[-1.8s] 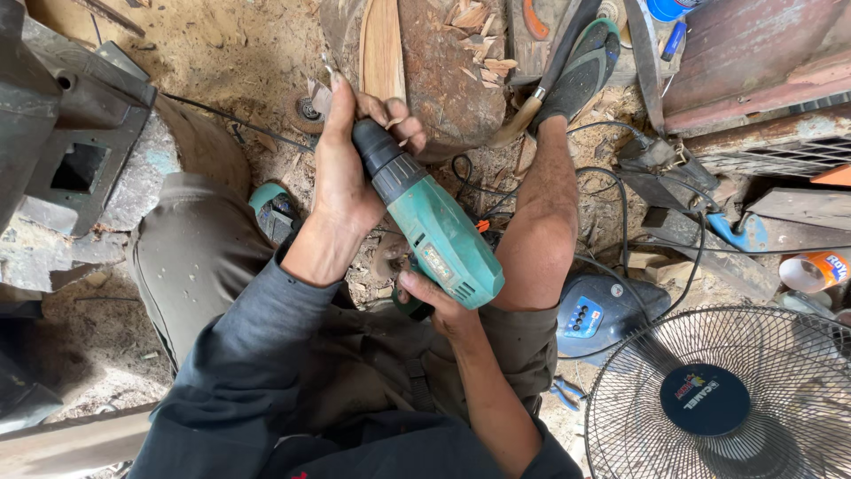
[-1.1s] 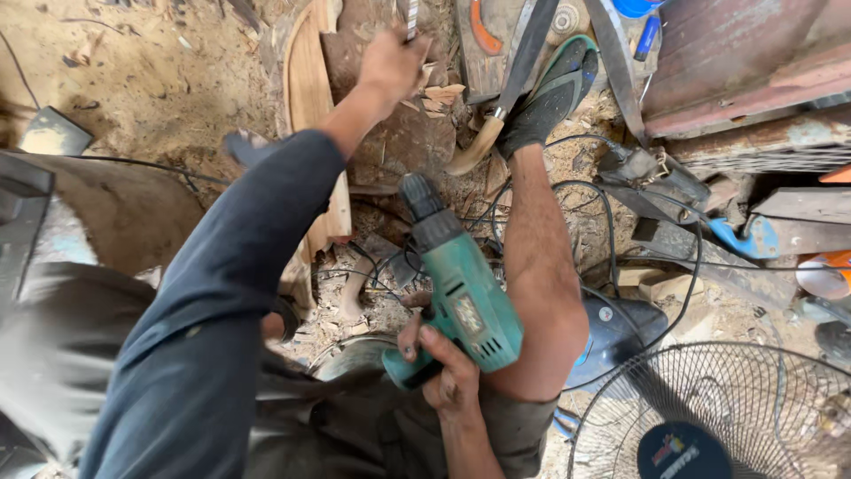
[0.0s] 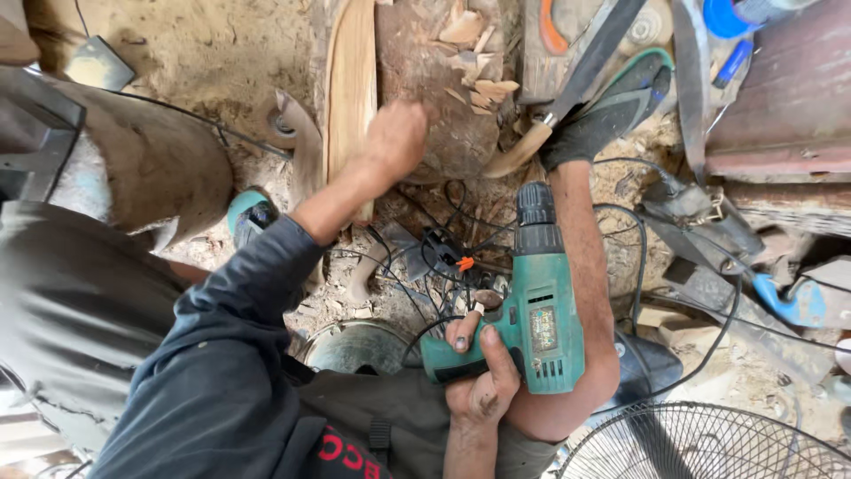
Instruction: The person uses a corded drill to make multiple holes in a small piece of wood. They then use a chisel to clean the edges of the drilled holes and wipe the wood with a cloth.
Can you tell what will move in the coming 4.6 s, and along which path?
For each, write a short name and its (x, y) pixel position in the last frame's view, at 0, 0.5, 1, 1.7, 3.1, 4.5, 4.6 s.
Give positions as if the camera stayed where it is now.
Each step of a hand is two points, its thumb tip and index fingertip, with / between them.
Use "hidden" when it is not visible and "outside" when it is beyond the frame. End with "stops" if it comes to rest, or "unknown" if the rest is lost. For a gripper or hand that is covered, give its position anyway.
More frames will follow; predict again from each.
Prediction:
green corded drill: (543, 309) (507, 298) (444, 316) (284, 356) (282, 375) (327, 378) (316, 367)
left hand: (409, 127)/(430, 116) (428, 158)/(432, 133) (398, 103)/(405, 84) (224, 208)/(228, 213) (229, 238)/(253, 244) (341, 341)/(362, 338) (358, 348)/(369, 345)
right hand: (489, 328)/(494, 300) (455, 325)/(458, 304) (407, 336)/(435, 313) (331, 351)/(327, 329) (322, 359)/(328, 355) (373, 388)/(353, 347) (405, 397)/(356, 349)

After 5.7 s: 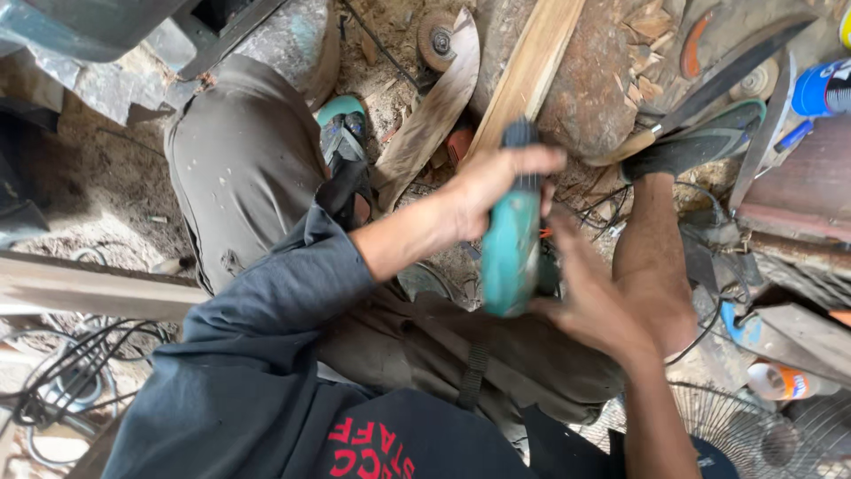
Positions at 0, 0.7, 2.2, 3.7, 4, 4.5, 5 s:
green corded drill: (513, 233) (671, 203) (581, 112) stops
curved pale wood piece: (535, 64) (527, 50) (479, 169) stops
thin brass-colored drill bit: hidden (657, 88) (491, 82) (488, 86) (487, 86) hidden hidden
left hand: (558, 171)/(552, 178) (474, 102)/(517, 129) (501, 129)/(492, 124) stops
right hand: (534, 283)/(556, 198) (618, 224)/(640, 212) (561, 155)/(569, 128) (558, 146)/(569, 117) stops

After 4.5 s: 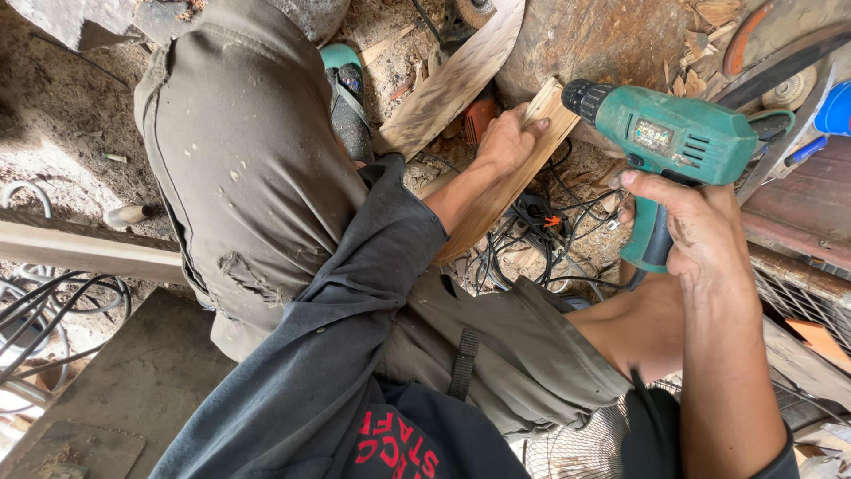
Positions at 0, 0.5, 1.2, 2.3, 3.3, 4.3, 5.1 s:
green corded drill: (662, 136) (660, 135) (659, 131) (657, 118) (645, 106) (704, 133) (666, 168)
curved pale wood piece: (516, 168) (516, 169) (515, 168) (517, 166) (516, 170) (514, 172) (531, 158)
left hand: (546, 122)/(534, 108) (546, 122)/(534, 106) (545, 125)/(531, 107) (546, 122)/(529, 106) (548, 119)/(531, 107) (542, 127)/(533, 115) (547, 143)/(541, 133)
right hand: (631, 177)/(649, 141) (632, 177)/(646, 143) (629, 174)/(643, 141) (631, 162)/(642, 127) (616, 155)/(629, 115) (657, 182)/(678, 144) (633, 209)/(650, 177)

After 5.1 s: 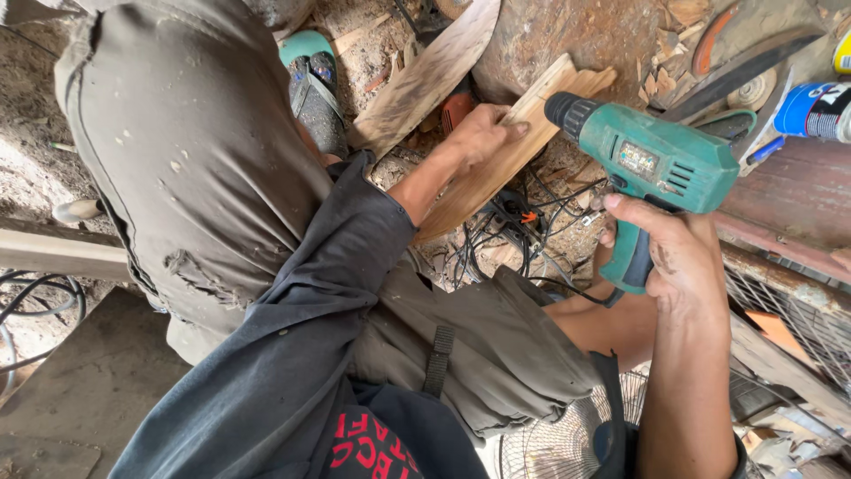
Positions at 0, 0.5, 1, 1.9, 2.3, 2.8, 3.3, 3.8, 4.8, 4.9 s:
green corded drill: (646, 160) (634, 155) (634, 152) (628, 144) (629, 139) (626, 133) (619, 127) (609, 127) (680, 172) (697, 170)
curved pale wood piece: (512, 149) (516, 147) (515, 149) (518, 147) (519, 146) (519, 150) (521, 149) (522, 148) (526, 153) (543, 133)
right hand: (613, 201)/(630, 169) (605, 195)/(623, 161) (605, 193)/(622, 161) (603, 185)/(614, 157) (608, 182)/(619, 145) (608, 177)/(617, 142) (596, 173)/(607, 137) (585, 172)/(594, 136) (640, 211)/(663, 170) (649, 213)/(672, 175)

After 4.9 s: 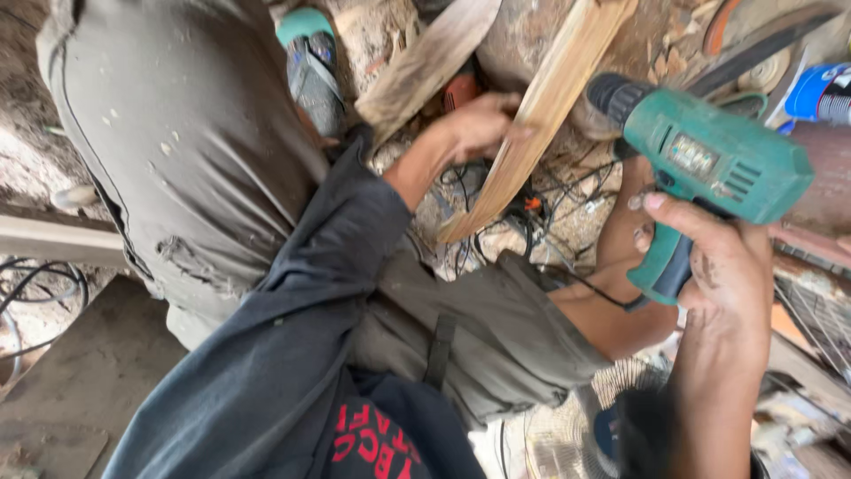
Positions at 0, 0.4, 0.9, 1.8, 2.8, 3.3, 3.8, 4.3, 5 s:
green corded drill: (702, 157) (662, 155) (679, 184) (636, 144) (633, 141) (627, 128) (621, 122) (613, 120) (605, 113)
curved pale wood piece: (543, 120) (537, 121) (534, 116) (557, 86) (558, 79) (559, 74) (561, 71) (563, 69) (570, 61)
left hand: (535, 134)/(525, 109) (530, 123)/(524, 111) (513, 124)/(521, 113) (533, 114)/(516, 99) stops
right hand: (652, 203)/(676, 163) (629, 198)/(647, 166) (640, 223)/(659, 182) (609, 188)/(627, 152) (606, 184)/(620, 151) (601, 173)/(615, 135) (595, 171)/(610, 128) (586, 166)/(598, 131) (579, 160)/(591, 124)

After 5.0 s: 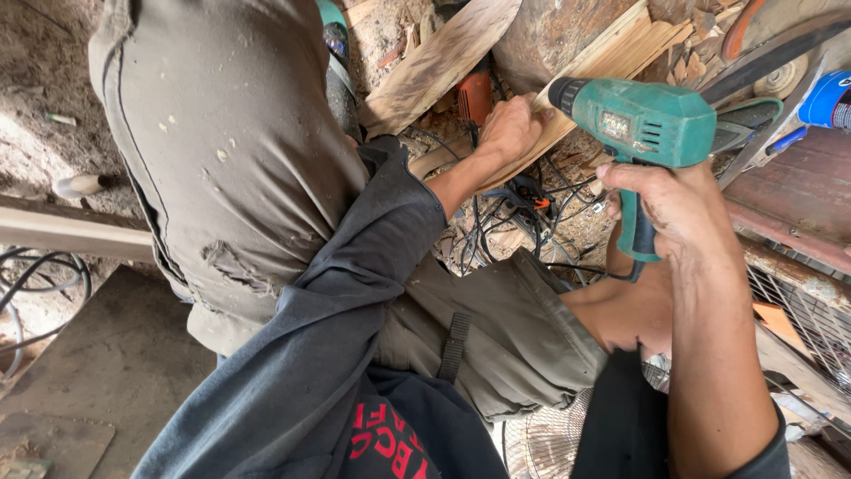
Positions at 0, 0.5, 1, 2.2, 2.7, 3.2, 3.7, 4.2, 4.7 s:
green corded drill: (633, 124) (726, 148) (677, 169) (644, 159) (644, 159) (648, 157) (653, 159) (645, 147) (644, 149)
curved pale wood piece: (592, 67) (579, 85) (590, 76) (593, 70) (593, 72) (591, 71) (592, 73) (602, 65) (601, 66)
left hand: (549, 113)/(543, 106) (551, 112)/(539, 105) (541, 133)/(537, 129) (551, 127)/(544, 118) (551, 126)/(542, 119) (550, 125)/(538, 123) (552, 125)/(542, 119) (548, 124)/(537, 131) (547, 124)/(530, 127)
right hand: (604, 170)/(617, 134) (671, 199)/(693, 153) (640, 216)/(661, 180) (614, 201)/(636, 163) (613, 202)/(635, 163) (615, 200)/(636, 165) (619, 200)/(637, 166) (617, 192)/(628, 155) (616, 194)/(626, 158)

